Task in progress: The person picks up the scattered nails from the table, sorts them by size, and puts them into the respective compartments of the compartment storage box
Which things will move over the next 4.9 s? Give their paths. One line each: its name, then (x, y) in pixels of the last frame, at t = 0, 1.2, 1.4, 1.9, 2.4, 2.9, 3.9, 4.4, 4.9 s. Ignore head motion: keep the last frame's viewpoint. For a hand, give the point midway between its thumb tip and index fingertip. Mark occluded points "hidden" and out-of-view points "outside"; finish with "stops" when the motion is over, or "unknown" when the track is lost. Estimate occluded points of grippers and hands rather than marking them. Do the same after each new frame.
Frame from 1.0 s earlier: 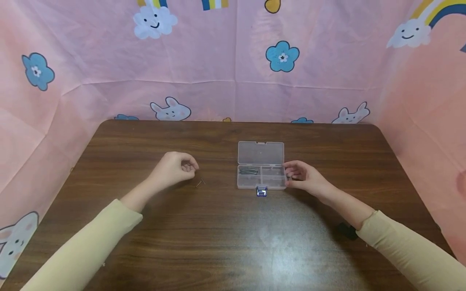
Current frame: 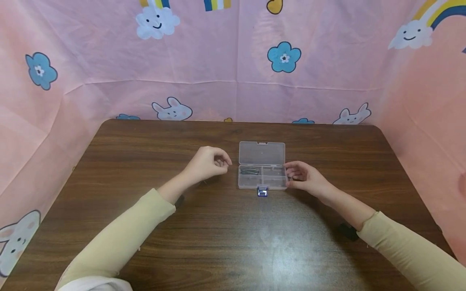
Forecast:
small silver nail: (229, 167) (251, 177) (251, 179) hidden hidden hidden hidden hidden hidden
left hand: (220, 166) (243, 176) (244, 178) (244, 177) (231, 170) (216, 170) (198, 177) (194, 181) (194, 182)

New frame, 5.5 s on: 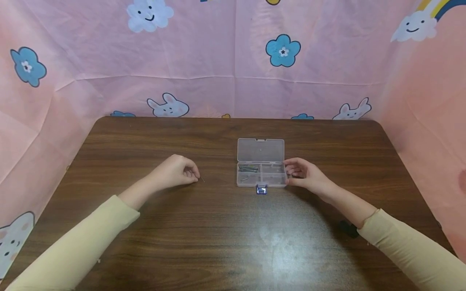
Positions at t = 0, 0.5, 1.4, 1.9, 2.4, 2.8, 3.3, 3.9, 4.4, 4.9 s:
small silver nail: (198, 179) (197, 178) (219, 171) (237, 170) (251, 174) (252, 177) hidden hidden hidden hidden
left hand: (189, 179) (187, 179) (210, 169) (229, 167) (242, 173) (243, 176) (242, 175) (221, 170) (205, 173) (198, 176)

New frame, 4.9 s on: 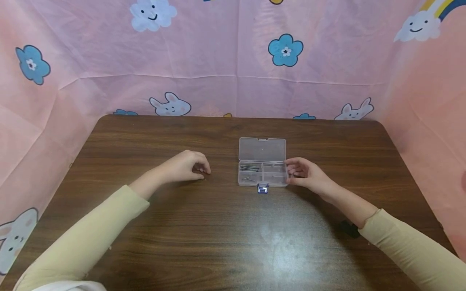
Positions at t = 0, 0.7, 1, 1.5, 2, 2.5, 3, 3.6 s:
small silver nail: (205, 179) (206, 177) (206, 177) (208, 172) (215, 170) (232, 164) (244, 168) (251, 173)
left hand: (199, 175) (198, 175) (198, 174) (199, 171) (207, 168) (223, 162) (235, 167) (242, 172)

